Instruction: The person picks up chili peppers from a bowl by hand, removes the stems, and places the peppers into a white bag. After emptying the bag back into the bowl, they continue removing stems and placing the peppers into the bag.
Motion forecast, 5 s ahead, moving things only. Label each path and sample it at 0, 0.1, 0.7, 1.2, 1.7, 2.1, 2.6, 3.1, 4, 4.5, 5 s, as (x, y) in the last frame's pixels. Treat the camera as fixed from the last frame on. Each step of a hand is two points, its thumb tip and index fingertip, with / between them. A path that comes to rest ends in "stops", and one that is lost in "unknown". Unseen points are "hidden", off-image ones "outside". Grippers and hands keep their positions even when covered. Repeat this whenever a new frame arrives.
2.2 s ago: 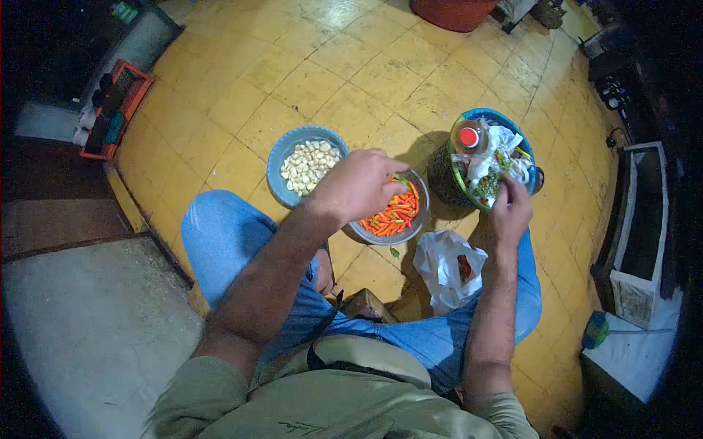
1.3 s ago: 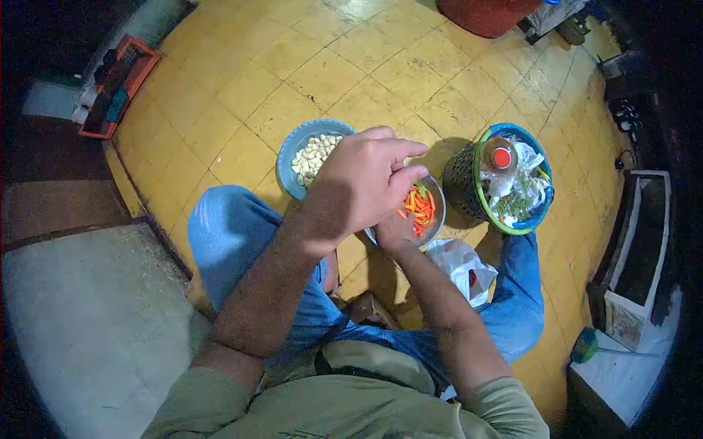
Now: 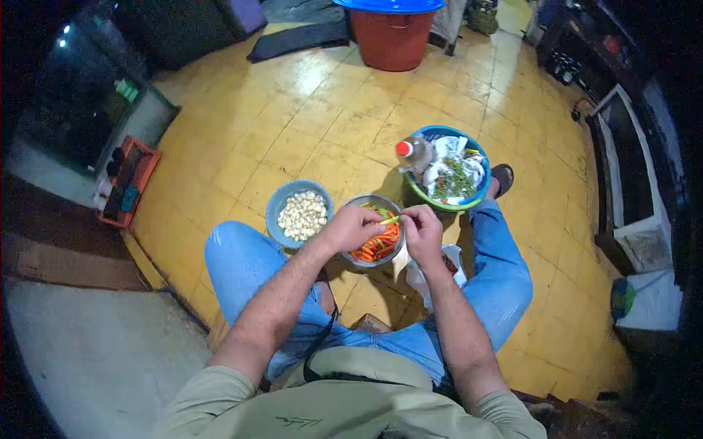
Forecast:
bunch of chili peppers: hidden hidden hidden (376, 230) (391, 223) (381, 235) hidden hidden (373, 228) (378, 230) (375, 218)
left hand: (381, 231)/(382, 220) (388, 235)/(387, 228) (371, 210)/(369, 208) (372, 202)/(384, 208) (401, 217)/(402, 214) (397, 237)/(394, 233) (396, 240)/(397, 232) (394, 245)/(397, 237) (377, 203)/(384, 205) (388, 206)/(391, 211) (390, 220)/(387, 219)
right hand: (405, 217)/(406, 214) (410, 217)/(410, 216) (455, 176)/(454, 169) (388, 238)/(390, 226) (407, 217)/(406, 217) (402, 229)/(404, 223) (406, 231)/(407, 231) (406, 238)/(411, 234) (386, 232)/(389, 224) (405, 213)/(405, 213) (414, 224)/(412, 222)

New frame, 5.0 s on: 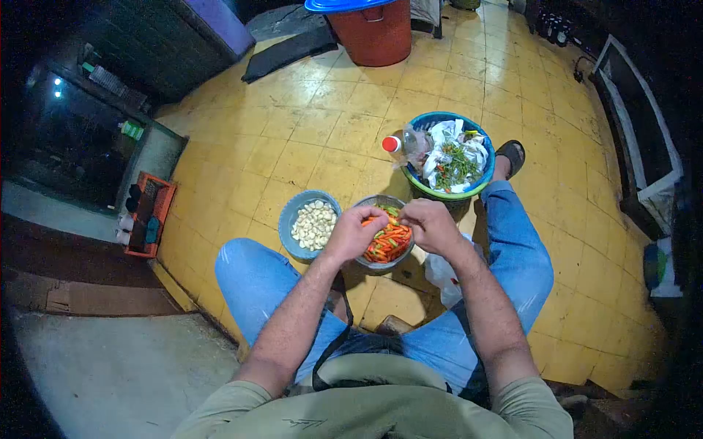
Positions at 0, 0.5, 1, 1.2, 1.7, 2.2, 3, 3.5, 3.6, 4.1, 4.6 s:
bunch of chili peppers: (370, 221) (356, 210) (276, 207) (267, 206) (261, 205) (259, 211) (308, 239) (373, 241) (376, 239) (371, 237) (361, 243)
small green leaf: hidden (391, 268) (408, 276) hidden hidden hidden hidden hidden hidden hidden hidden
left hand: (385, 220)/(383, 219) (372, 207)/(366, 194) (264, 180)/(280, 175) (259, 182)/(271, 175) (251, 181)/(257, 179) (247, 186)/(253, 189) (298, 199)/(315, 206) (391, 239)/(391, 239) (393, 237)/(392, 238) (380, 235)/(377, 232) (361, 210)/(375, 218)
right hand: (410, 221)/(408, 219) (445, 185)/(443, 179) (410, 273)/(415, 266) (405, 293)/(408, 290) (445, 164)/(443, 158) (387, 259)/(394, 244) (389, 230)/(389, 229) (401, 228)/(405, 227) (400, 228)/(404, 227) (417, 203)/(416, 204) (390, 225)/(388, 218)

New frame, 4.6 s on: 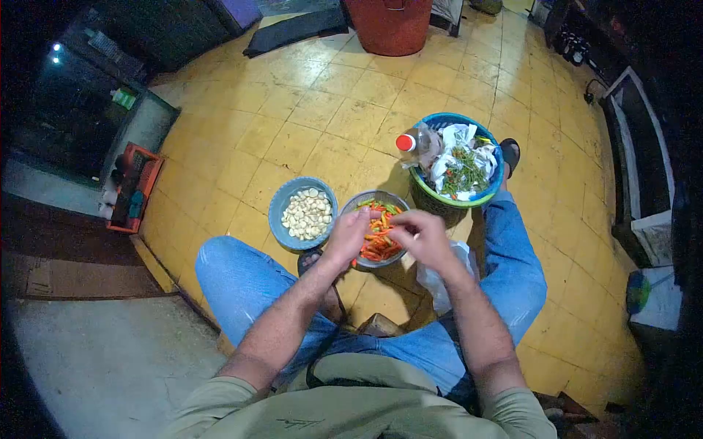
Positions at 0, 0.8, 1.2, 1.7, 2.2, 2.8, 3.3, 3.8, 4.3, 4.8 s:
bunch of chili peppers: (361, 244) (366, 229) (370, 234) (366, 236) (362, 239) (377, 232) (361, 244) (371, 241) stops
left hand: (366, 209)/(378, 218) (385, 225)/(383, 226) (389, 237)/(386, 231) (380, 222)/(380, 217) (352, 202)/(379, 214) (384, 237)/(384, 230) (354, 203)/(377, 212) (371, 213)/(385, 218) (391, 232)/(388, 220) (375, 219)/(379, 211)
right hand: (396, 230)/(395, 221) (392, 221)/(393, 216) (396, 224)/(397, 223) (455, 175)/(454, 167) (369, 243)/(370, 229) (399, 231)/(399, 229) (415, 218)/(413, 203) (396, 214)/(392, 212) (400, 211)/(396, 208) (409, 210)/(401, 203)

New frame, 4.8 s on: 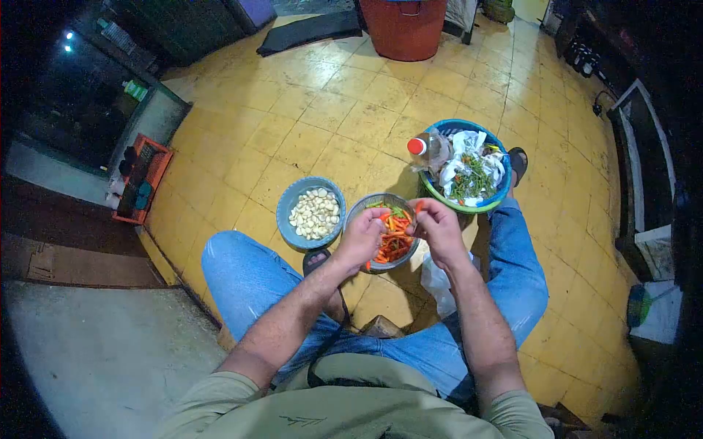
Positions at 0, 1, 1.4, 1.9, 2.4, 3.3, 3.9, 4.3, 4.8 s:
bunch of chili peppers: (377, 239) (374, 230) (374, 239) (371, 246) (369, 240) (382, 248) (380, 234) (363, 243) (365, 236)
left hand: (384, 220)/(388, 213) (384, 225)/(384, 219) (381, 223)/(389, 213) (386, 226)/(392, 223) (365, 202)/(382, 209) (393, 225)/(399, 228) (391, 233)/(391, 227) (350, 200)/(374, 205) (338, 201)/(359, 203)
right hand: (417, 213)/(410, 205) (458, 190)/(451, 180) (417, 212)/(418, 202) (408, 224)/(406, 222) (422, 216)/(422, 201) (408, 220)/(410, 219) (436, 198)/(435, 195) (413, 216)/(413, 218) (392, 228)/(393, 227)

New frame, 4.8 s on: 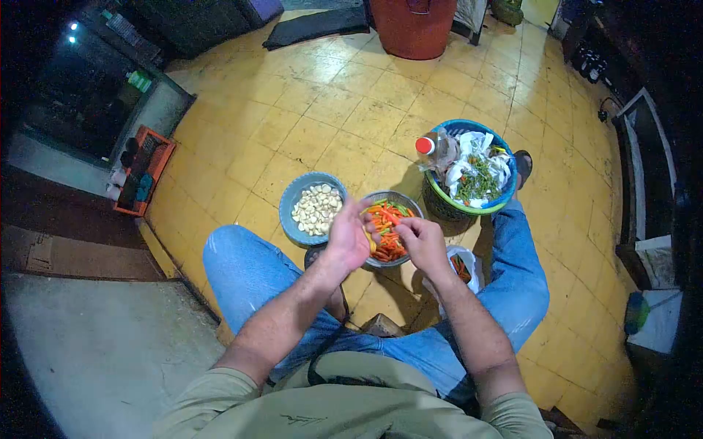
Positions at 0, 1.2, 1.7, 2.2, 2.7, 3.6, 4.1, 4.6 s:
white plastic bag: (457, 274) (457, 274) (454, 283) (456, 270) (453, 276) (445, 287) stops
bunch of chili peppers: hidden hidden hidden hidden hidden (472, 284) (392, 229) (391, 226)
left hand: (344, 198)/(365, 200) (362, 201)/(365, 201) (425, 300)/(435, 286) (428, 284)/(438, 283) (441, 279)/(443, 275) (443, 254)/(441, 253) (377, 212)/(397, 204) (377, 200)/(395, 197)
right hand: (398, 227)/(399, 226) (509, 189)/(508, 182) (468, 286)/(462, 285) (434, 274)/(435, 270) (429, 260)/(430, 261) (473, 284)/(473, 273) (393, 238)/(394, 218) (404, 247)/(405, 202)

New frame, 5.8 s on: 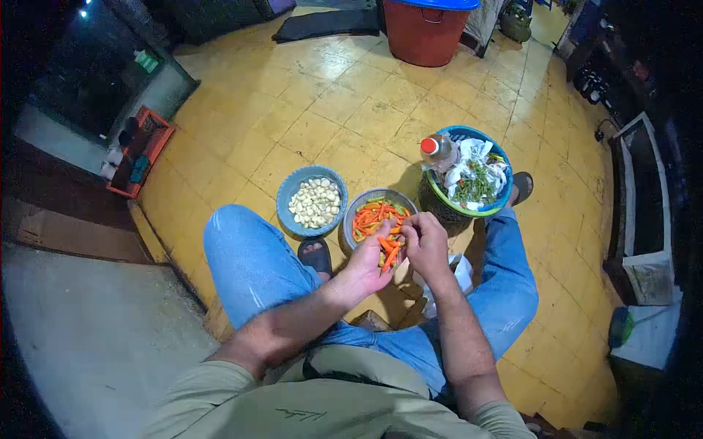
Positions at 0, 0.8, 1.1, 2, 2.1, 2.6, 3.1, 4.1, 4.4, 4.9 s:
bunch of chili peppers: (389, 249) (378, 233) (391, 242) (392, 249) (396, 252) (383, 241) (396, 243) (385, 238) (389, 238) (395, 241)
left hand: (382, 220)/(395, 218) (372, 212)/(376, 210) (382, 212)/(393, 205) (395, 217)/(397, 221) (399, 222)/(401, 226) (380, 220)/(384, 216) (396, 218)/(399, 216) (381, 213)/(389, 213) (376, 210)/(394, 213) (409, 229)/(407, 225)
right hand: (406, 229)/(409, 227) (458, 176)/(459, 166) (400, 231)/(403, 222) (413, 223)/(415, 223) (417, 221)/(419, 223) (470, 176)/(473, 167) (406, 224)/(410, 221) (469, 186)/(470, 176) (419, 220)/(419, 211) (420, 222)/(423, 223)

